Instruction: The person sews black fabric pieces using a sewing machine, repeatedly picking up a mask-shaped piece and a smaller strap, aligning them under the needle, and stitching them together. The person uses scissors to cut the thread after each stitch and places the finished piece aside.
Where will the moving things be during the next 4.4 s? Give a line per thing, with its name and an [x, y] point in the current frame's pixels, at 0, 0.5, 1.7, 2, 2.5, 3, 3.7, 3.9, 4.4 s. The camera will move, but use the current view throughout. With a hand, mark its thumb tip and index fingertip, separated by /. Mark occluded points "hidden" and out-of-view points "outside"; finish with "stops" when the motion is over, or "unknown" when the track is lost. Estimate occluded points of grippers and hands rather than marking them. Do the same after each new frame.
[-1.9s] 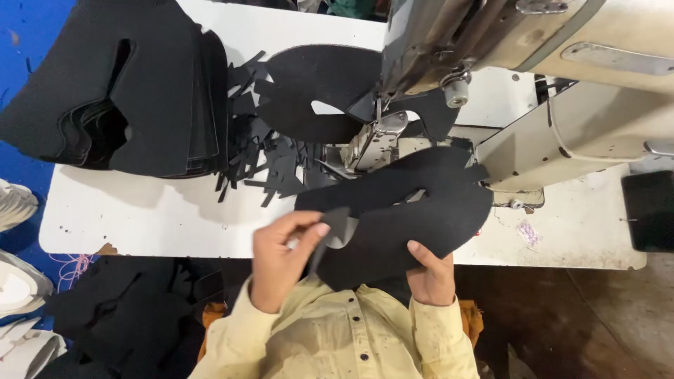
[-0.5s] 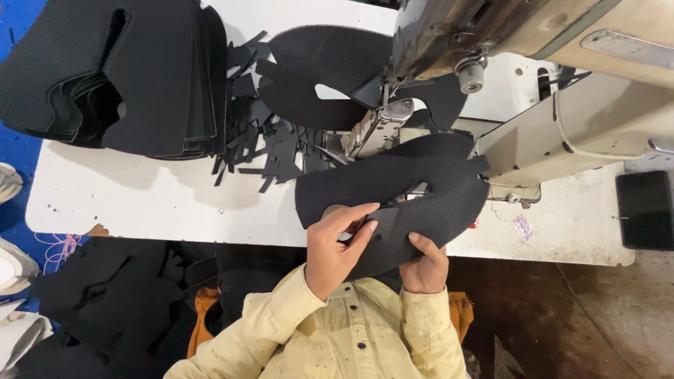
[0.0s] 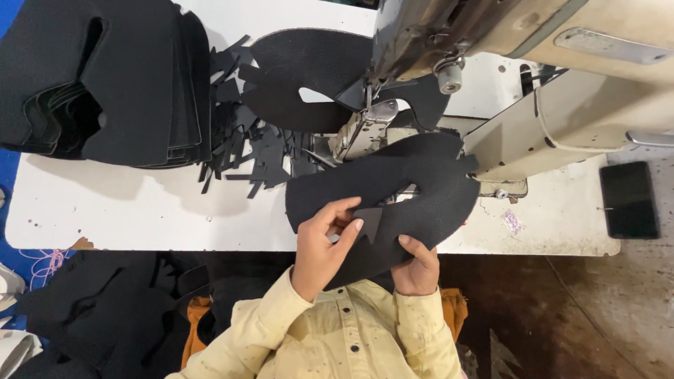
black mask-shaped fabric piece: [395, 205] [413, 216] [389, 154] [389, 149] [384, 149] [366, 148] [367, 140] stops
small black strap: [366, 223] [366, 228] [352, 143] [350, 141] [348, 143] [345, 138] [348, 121] stops
left hand: [358, 221]/[357, 199] [364, 220]/[359, 219] [351, 126]/[350, 129] [352, 124]/[345, 129] [353, 121]/[348, 125] [352, 105]/[348, 109] [349, 89]/[342, 93] stops
right hand: [403, 242]/[408, 206] [407, 246]/[423, 219] [400, 148]/[414, 122] [541, 144]/[575, 126] [522, 160]/[518, 133] [388, 163]/[379, 128] [612, 167]/outside [602, 183]/[656, 154] [592, 179]/[650, 155]

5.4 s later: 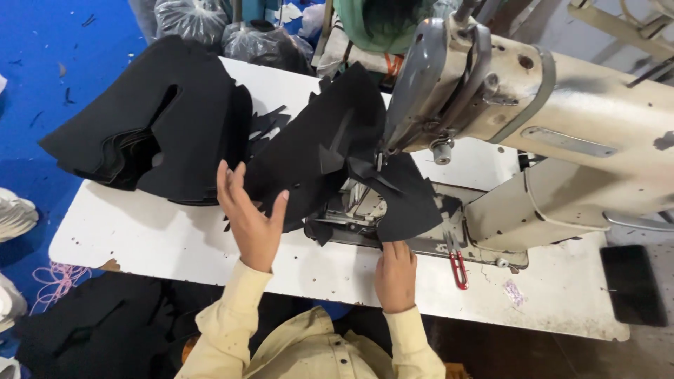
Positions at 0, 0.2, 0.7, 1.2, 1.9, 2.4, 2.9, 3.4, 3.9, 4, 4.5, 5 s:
black mask-shaped fabric piece: [314, 147] [311, 142] [315, 147] [221, 91] hidden hidden hidden hidden hidden hidden hidden hidden
black mask-shaped fabric piece: [398, 189] [398, 189] [398, 189] [398, 189] [340, 156] [337, 159] [338, 160] [356, 125] [384, 149] [386, 154] [381, 167] [387, 178]
black-handled scissors: [363, 234] [354, 236] [351, 252] [343, 247] [404, 229] stops
left hand: [285, 192]/[243, 166] [279, 173]/[232, 147] [273, 185]/[254, 193] [216, 143]/[189, 164] [371, 184]/[363, 183] [372, 185]/[364, 186] [371, 184]/[368, 182] [368, 158]/[369, 150] [368, 154]/[371, 140] [368, 153]/[372, 138] [364, 154]/[366, 135] [378, 187]/[378, 180]
right hand: [383, 258]/[384, 235] [386, 250]/[381, 224] [354, 278]/[360, 279] [346, 265]/[355, 261] [393, 254]/[390, 245] [409, 207]/[406, 184] [399, 189]/[394, 164] [394, 192]/[397, 163] [376, 210]/[390, 174] [371, 209]/[387, 174] [359, 214]/[383, 182] [379, 216]/[372, 203]

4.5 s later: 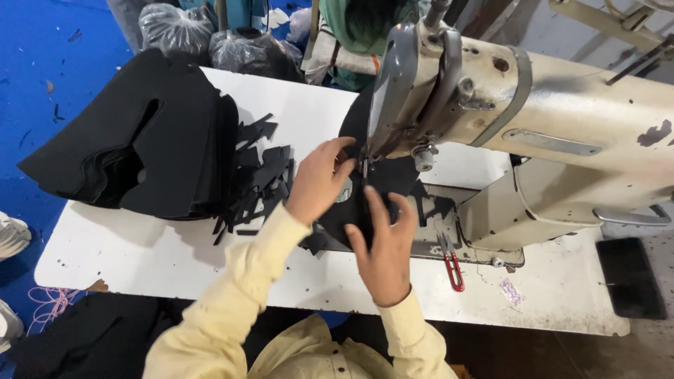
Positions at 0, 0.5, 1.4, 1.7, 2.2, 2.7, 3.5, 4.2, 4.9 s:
black mask-shaped fabric piece: [371, 174] [378, 185] [376, 177] [376, 173] [376, 168] [370, 161] [335, 153] [318, 153] [339, 216]
small black strap: [359, 177] [358, 175] [356, 171] [357, 166] [358, 159] [357, 145] [330, 159] [334, 168] [365, 211]
left hand: [353, 161]/[355, 142] [367, 195]/[366, 188] [361, 186]/[346, 168] [360, 181]/[348, 164] [361, 182]/[353, 165] [356, 172]/[351, 155] [330, 181]/[329, 174] [327, 118]/[304, 116] [329, 222]/[313, 194]
right hand: [349, 223]/[372, 189] [371, 222]/[364, 209] [364, 211]/[355, 209] [367, 206]/[358, 208] [369, 191]/[361, 192] [370, 183]/[356, 192] [553, 229]/[598, 205] [533, 226]/[585, 211] [384, 180]/[391, 165]

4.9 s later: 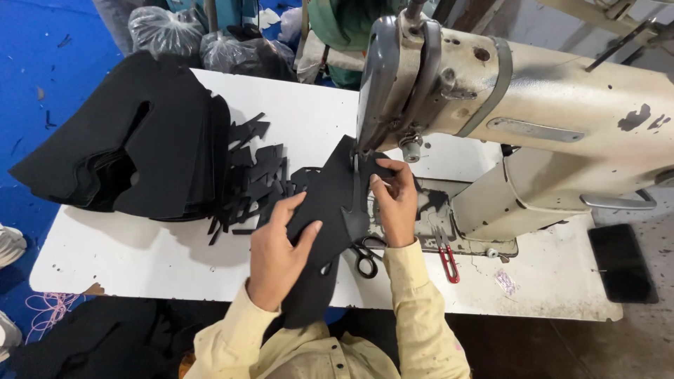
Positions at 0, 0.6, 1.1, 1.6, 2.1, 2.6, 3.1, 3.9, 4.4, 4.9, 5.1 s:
black mask-shaped fabric piece: [329, 216] [327, 215] [322, 212] [316, 203] [313, 184] [312, 158] [309, 135] [309, 147] stops
black mask-shaped fabric piece: [126, 137] [126, 137] [126, 137] [126, 137] [126, 137] [126, 137] [126, 137] [126, 137] [126, 137] [122, 137] [173, 188]
small black strap: [355, 211] [354, 205] [350, 206] [349, 189] [352, 173] [353, 169] [362, 156] [344, 165] stops
left hand: [319, 222]/[302, 195] [319, 215]/[301, 187] [307, 230]/[289, 204] [304, 205]/[289, 183] [299, 182]/[283, 159] [346, 190]/[330, 161] [345, 170]/[343, 144] [312, 184]/[291, 163] [184, 115]/[145, 98] [106, 141]/[72, 136] [137, 214]/[111, 197]
right hand: [373, 179]/[380, 164] [386, 208]/[365, 219] [365, 208]/[361, 221] [366, 191]/[361, 202] [368, 176]/[370, 141] [359, 178]/[387, 153] [479, 211]/[480, 187] [390, 252]/[393, 232] [332, 278]/[325, 272] [332, 275]/[324, 272] [337, 269]/[332, 252]

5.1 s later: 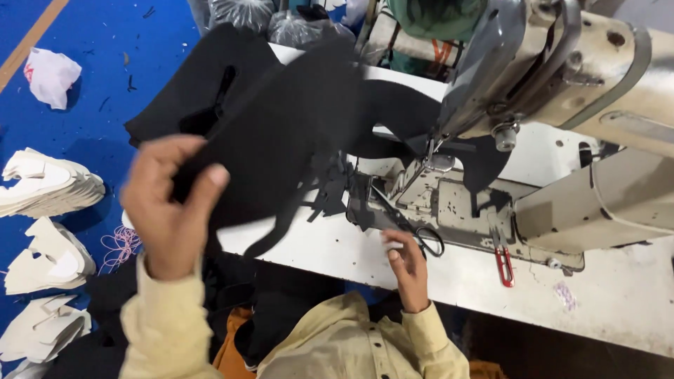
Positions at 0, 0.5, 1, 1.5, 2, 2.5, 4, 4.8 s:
black mask-shaped fabric piece: [274, 142] [429, 258] [444, 234] [445, 236] [444, 230] [440, 234] [452, 183] [441, 183]
small black strap: hidden [328, 193] [351, 229] [416, 240] [418, 237] [413, 237] [402, 180] [410, 173]
left hand: [223, 169]/[201, 150] [332, 212]/[331, 193] [334, 235]/[331, 226] [408, 240]/[399, 238] [409, 237]/[410, 218] [404, 236]/[404, 221] [406, 162]/[402, 163] [410, 154]/[402, 155]
right hand: [390, 252]/[385, 235] [457, 294]/[458, 273] [459, 260]/[466, 236] [458, 259]/[449, 239] [456, 259]/[444, 238] [454, 261]/[443, 240] [497, 187]/[495, 174] [447, 198]/[447, 164]

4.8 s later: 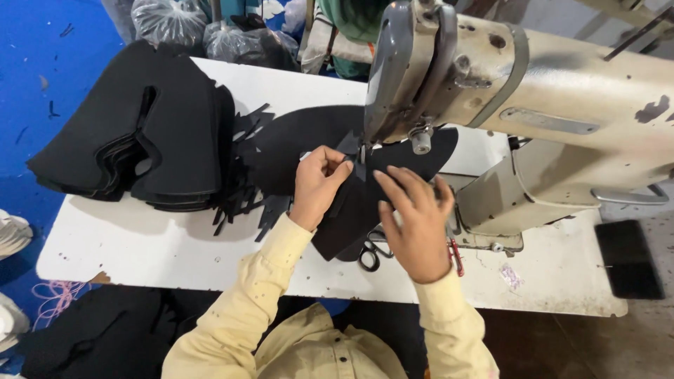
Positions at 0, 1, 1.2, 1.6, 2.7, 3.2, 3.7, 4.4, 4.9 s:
black mask-shaped fabric piece: [305, 135] [305, 135] [305, 135] [305, 135] [293, 157] [288, 160] [276, 49] hidden hidden
black mask-shaped fabric piece: [369, 195] [364, 185] [363, 186] [361, 183] [345, 208] [345, 208] [345, 208] [333, 162] [331, 144]
small black strap: [349, 142] [349, 142] [349, 142] [349, 142] [303, 172] [294, 176] hidden hidden hidden
small black strap: [350, 184] [344, 172] [344, 172] [345, 164] [362, 182] [362, 182] [362, 182] [363, 178] [360, 174]
black-handled scissors: [371, 251] [371, 251] [371, 251] [371, 251] [333, 262] [328, 237] [351, 247] [369, 248] [369, 248]
left hand: [350, 166]/[343, 168] [345, 145]/[338, 147] [345, 146]/[340, 148] [334, 151]/[331, 149] [249, 195]/[233, 192] [243, 200]/[226, 196] [304, 154]/[291, 162] [359, 187]/[358, 182] [353, 176]/[353, 176]
right hand: [384, 205]/[380, 174] [569, 209]/[606, 187] [559, 218]/[592, 196] [546, 206]/[603, 191] [333, 290]/[340, 291] [338, 256]/[329, 263] [367, 270]/[373, 253] [388, 195]/[382, 169] [389, 190]/[378, 168]

